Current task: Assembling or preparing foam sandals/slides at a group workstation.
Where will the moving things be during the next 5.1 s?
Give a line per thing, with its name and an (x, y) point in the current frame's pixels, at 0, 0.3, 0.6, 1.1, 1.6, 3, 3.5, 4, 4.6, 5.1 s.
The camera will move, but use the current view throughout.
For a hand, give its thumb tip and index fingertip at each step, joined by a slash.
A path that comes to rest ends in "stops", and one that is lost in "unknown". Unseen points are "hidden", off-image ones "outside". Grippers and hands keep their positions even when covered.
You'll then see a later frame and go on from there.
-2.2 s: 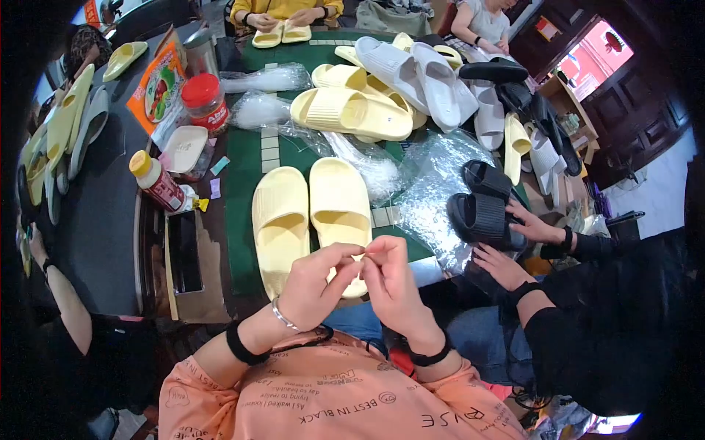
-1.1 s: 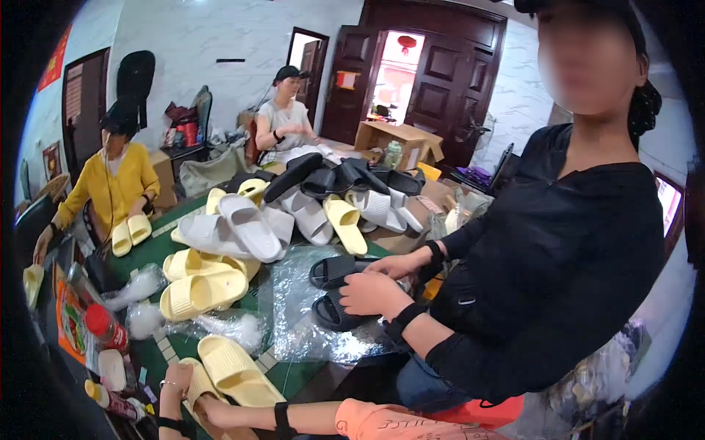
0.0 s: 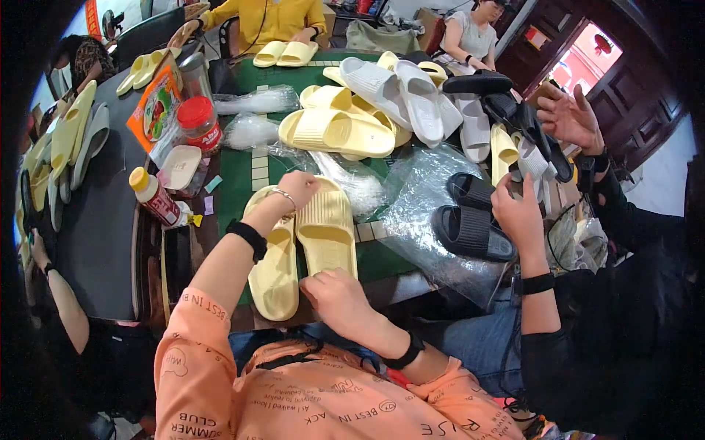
left hand: (315, 182)/(313, 182) (319, 187)/(314, 190) (324, 183)/(312, 188) (322, 172)/(322, 176) (291, 157)/(303, 165) (298, 170)/(301, 170) (301, 169)/(302, 169) (298, 174)/(299, 177) (307, 177)/(308, 179) (297, 171)/(298, 170)
right hand: (314, 292)/(312, 290) (310, 285)/(316, 283) (315, 248)/(316, 235) (322, 209)/(327, 198) (314, 176)/(312, 175) (311, 179)/(312, 182) (311, 178)/(311, 180) (305, 180)/(305, 181) (311, 180)/(309, 183) (322, 230)/(327, 226)

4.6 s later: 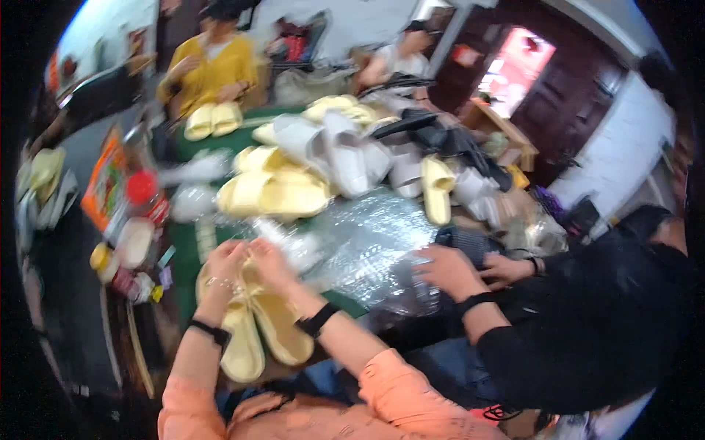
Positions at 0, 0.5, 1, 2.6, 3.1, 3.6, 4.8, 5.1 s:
pair of yellow foam slides: (257, 313) (257, 313) (249, 307) (308, 188) stops
pair of light gray foam slides: (57, 201) (57, 201) (57, 201) (32, 162) (58, 75) (233, 243) (228, 298) (232, 303)
left hand: (244, 245)/(246, 247) (235, 241)/(236, 239) (169, 241)/(167, 227) (48, 199)/(49, 185) unknown
right hand: (249, 247)/(247, 250) (266, 294)/(270, 290) (254, 328)/(249, 311) (315, 305)/(317, 289) (292, 289)/(292, 261) (299, 256)/(300, 238) (274, 298)/(284, 271) (281, 306)/(286, 285)

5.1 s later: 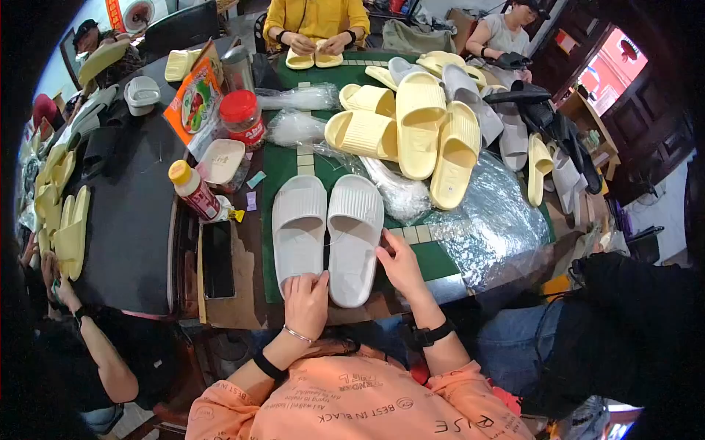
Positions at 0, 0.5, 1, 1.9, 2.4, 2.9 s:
thin plastic loop fastener: hidden (425, 220) (435, 211) (419, 313) (316, 220) hidden
left hand: (325, 291)/(324, 273) (327, 282)/(322, 258) (329, 284)/(323, 257) (387, 314)/(398, 304) (313, 180)/(312, 183) (320, 197)/(318, 195)
right hand: (377, 249)/(386, 229) (424, 227)/(428, 222) (436, 217)/(439, 215) (415, 351)/(412, 346) (324, 253)/(315, 247) (300, 238)/(304, 225)

